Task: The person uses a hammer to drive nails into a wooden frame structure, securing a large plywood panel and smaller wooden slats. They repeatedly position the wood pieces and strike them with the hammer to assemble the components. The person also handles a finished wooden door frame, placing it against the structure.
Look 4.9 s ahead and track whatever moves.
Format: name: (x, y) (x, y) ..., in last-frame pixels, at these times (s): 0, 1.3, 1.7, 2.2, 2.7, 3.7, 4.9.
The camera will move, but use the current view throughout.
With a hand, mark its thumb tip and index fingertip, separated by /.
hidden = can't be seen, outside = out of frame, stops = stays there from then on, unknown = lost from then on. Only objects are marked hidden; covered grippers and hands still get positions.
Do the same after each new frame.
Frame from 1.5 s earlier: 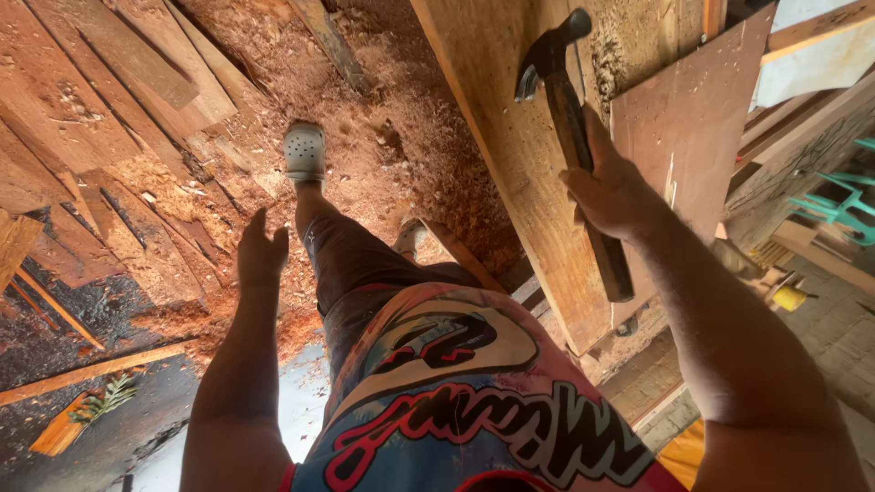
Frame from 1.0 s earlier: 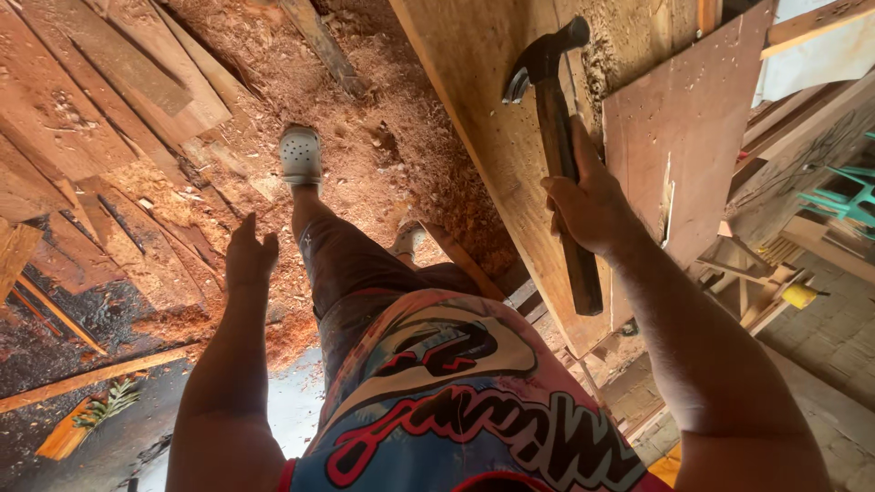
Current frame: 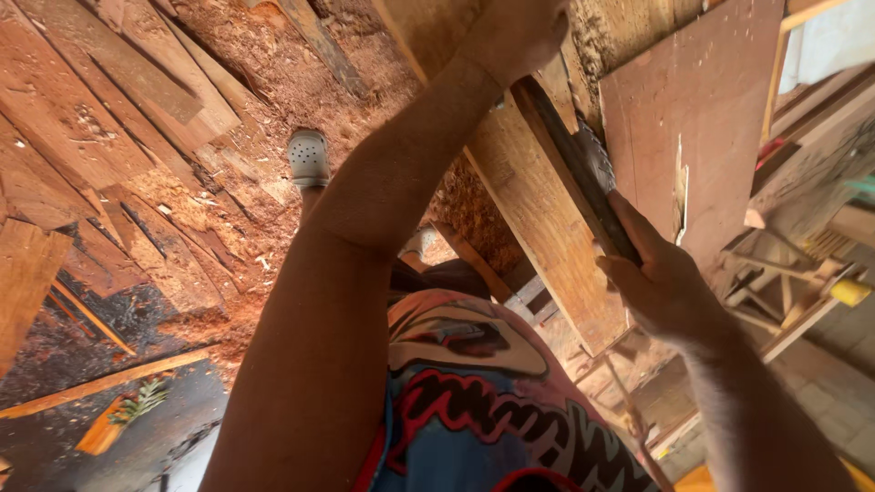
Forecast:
claw hammer: (574, 164) (643, 92) (697, 79) (669, 90) (654, 49) (687, 84) (527, 175)
left hand: (565, 19)/outside (471, 29)/outside (482, 40)/outside (466, 52)/outside (467, 44)/outside (449, 34)/outside (411, 77)/(414, 71)
right hand: (594, 259)/(609, 191) (651, 170)/(671, 125) (705, 124)/(705, 95) (728, 30)/(722, 55) outside (809, 96)/(768, 99) (606, 207)/(590, 197)

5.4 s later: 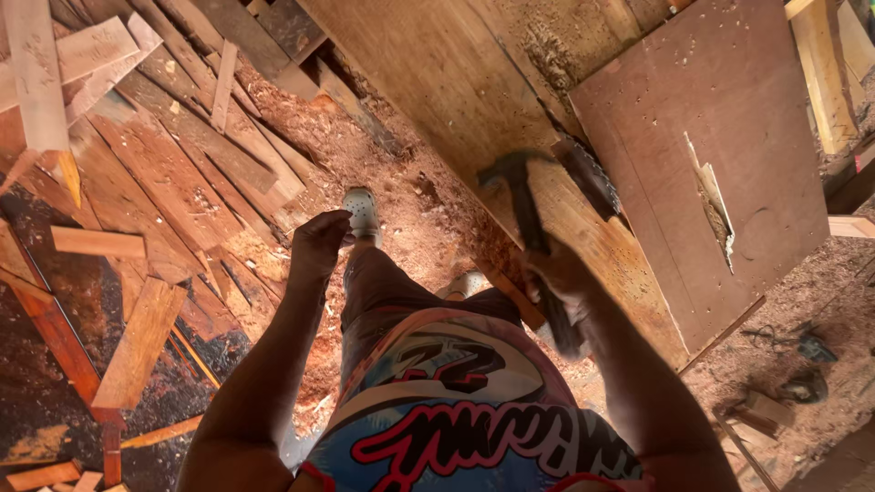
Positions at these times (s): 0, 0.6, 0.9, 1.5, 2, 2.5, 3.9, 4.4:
claw hammer: (536, 239) (518, 149) (504, 144) (530, 171) (521, 225) (566, 279) (668, 278) (857, 174)
brown plywood panel with a slot: (701, 171) (701, 171) (701, 171) (701, 171) (701, 171) (701, 171) (701, 171) outside
left hand: (343, 219)/(347, 213) (333, 217)/(338, 208) (335, 203)/(342, 189) (338, 186)/(350, 172) (290, 130)/(304, 119) (371, 169)/(374, 162) (622, 55)/(606, 57) outside
right hand: (522, 246)/(519, 239) (502, 183)/(517, 169) (495, 161)/(504, 151) (503, 189)/(520, 163) (503, 244)/(513, 233) (531, 271)/(541, 260) (645, 250)/(645, 251) (826, 123)/(830, 121)

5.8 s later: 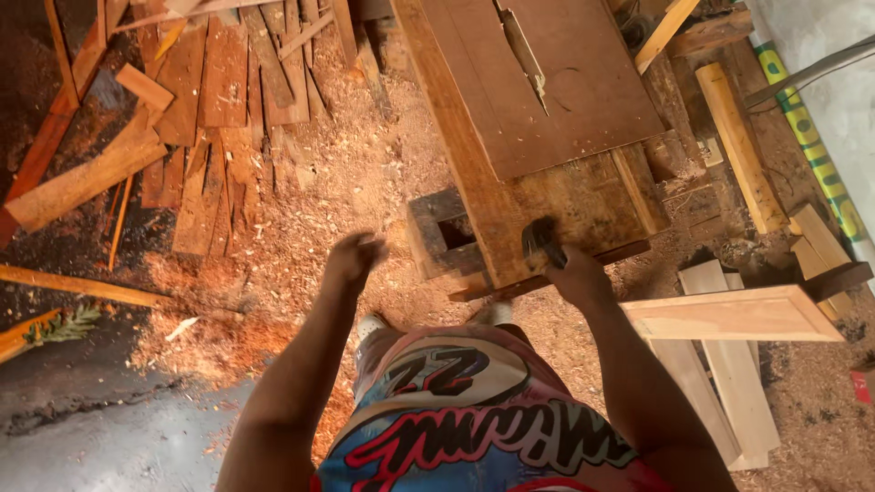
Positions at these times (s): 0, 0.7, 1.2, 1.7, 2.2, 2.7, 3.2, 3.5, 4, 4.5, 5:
claw hammer: (558, 260) (574, 389) (574, 389) (574, 389) (574, 389) (574, 389) (574, 389) (574, 389) (598, 463) (516, 305) (475, 111)
brown plywood panel with a slot: (526, 52) (511, 85) (577, 98) (583, 183) (575, 181) (581, 182) (573, 171) (577, 189) (567, 152) (548, 153) (548, 153)
left hand: (372, 240)/(375, 230) (290, 316)/(294, 301) (333, 317)/(337, 304) (346, 294)/(348, 278) (322, 295)/(321, 287) (382, 151)/(384, 157) (468, 99)/(469, 104) (469, 117)/(466, 122) (459, 121)/(458, 121) (457, 120)/(454, 123) (464, 122)/(465, 121)
right hand: (544, 267)/(557, 257) (568, 187)/(561, 190) (641, 144)/(634, 143) (621, 289)/(624, 271) (592, 273)/(595, 269) (613, 304)/(636, 295) (625, 328)/(643, 319) (656, 382)/(663, 380) outside (503, 384)/(514, 378) (486, 202)/(509, 179)

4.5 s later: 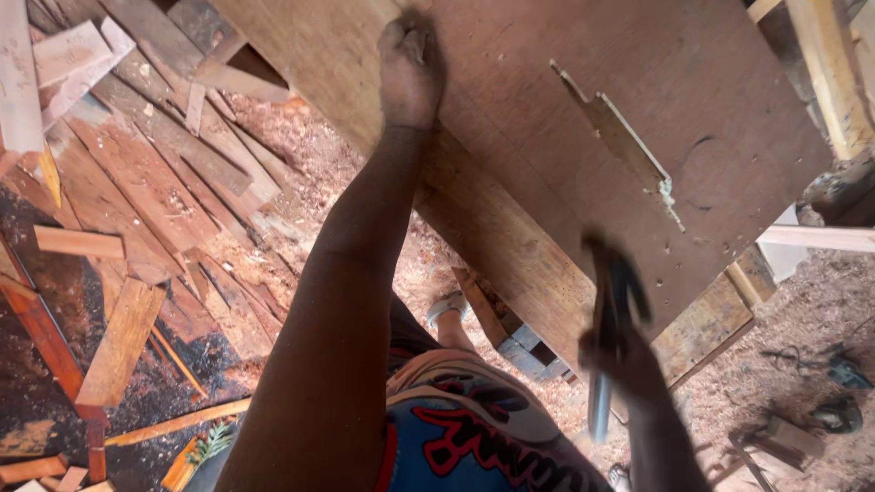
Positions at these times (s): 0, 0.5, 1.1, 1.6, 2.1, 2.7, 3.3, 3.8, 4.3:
claw hammer: (606, 335) (507, 136) (483, 109) (482, 115) (509, 157) (483, 109) (480, 109) (480, 99) (520, 96)
left hand: (427, 44)/(425, 49) (440, 48)/(441, 45) (435, 53)/(437, 51) (423, 51)/(429, 40) (418, 56)/(400, 23) (424, 59)/(395, 17) stops
right hand: (580, 354)/(586, 338) (526, 201)/(544, 150) (506, 159)/(530, 89) (508, 166)/(532, 100) (518, 198)/(544, 143) (500, 158)/(531, 98) (501, 166)/(527, 112) (499, 166)/(532, 112) (511, 161)/(549, 105)

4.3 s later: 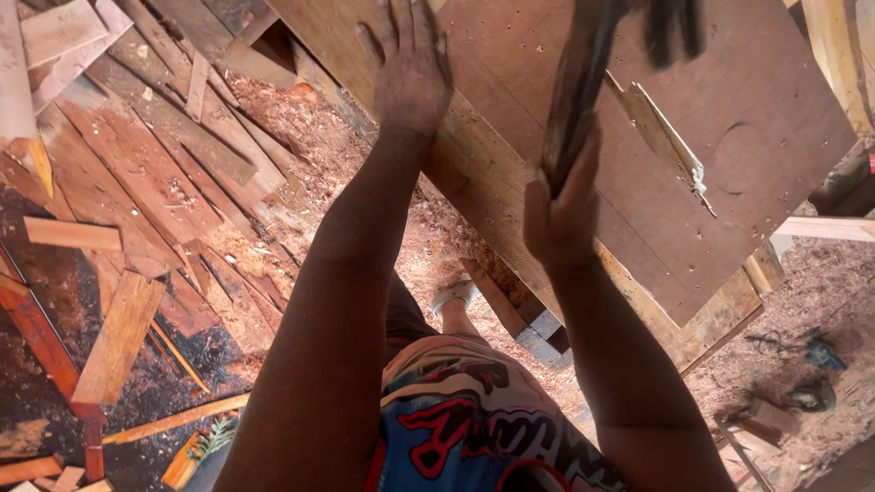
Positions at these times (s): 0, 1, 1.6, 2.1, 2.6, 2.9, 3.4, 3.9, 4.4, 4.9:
claw hammer: (571, 109) (601, 364) (597, 444) (666, 401) (760, 271) (869, 147) stops
brown plywood panel with a slot: (659, 126) (659, 126) (659, 126) (659, 126) (659, 126) outside outside outside outside outside
left hand: (442, 39)/outside (474, 154)/(446, 105) (651, 255)/(674, 225) (596, 304)/(613, 264) (597, 234)/(555, 189) (606, 147)/(602, 122) (545, 129)/(568, 81) (531, 113)/(543, 104) (527, 116)/(534, 107) (525, 105)/(517, 91)
right hand: (534, 159)/(578, 101) (581, 377)/(587, 372) (561, 439)/(560, 443) (634, 397)/(644, 402) (741, 271)/(762, 234) (787, 73)/(756, 54) outside outside outside (771, 96)/(765, 46)

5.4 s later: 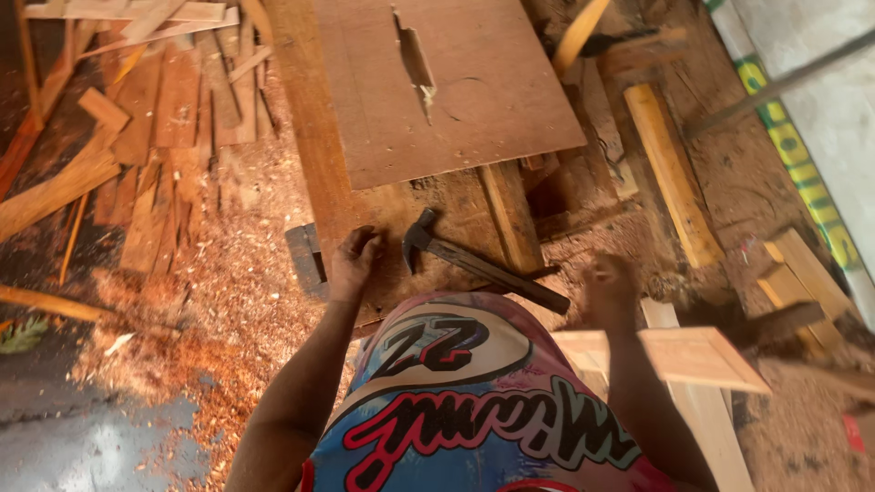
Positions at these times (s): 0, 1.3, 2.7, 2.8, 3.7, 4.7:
left hand: (376, 243)/(376, 233) (377, 265)/(375, 255) (383, 283)/(354, 258) (381, 280)/(353, 254) (372, 278)/(343, 250) (400, 278)/(370, 259)
right hand: (586, 276)/(596, 261) (758, 326)/(747, 325) (681, 374)/(678, 376) (683, 381)/(683, 380) (685, 395)/(681, 391) (688, 363)/(687, 361)

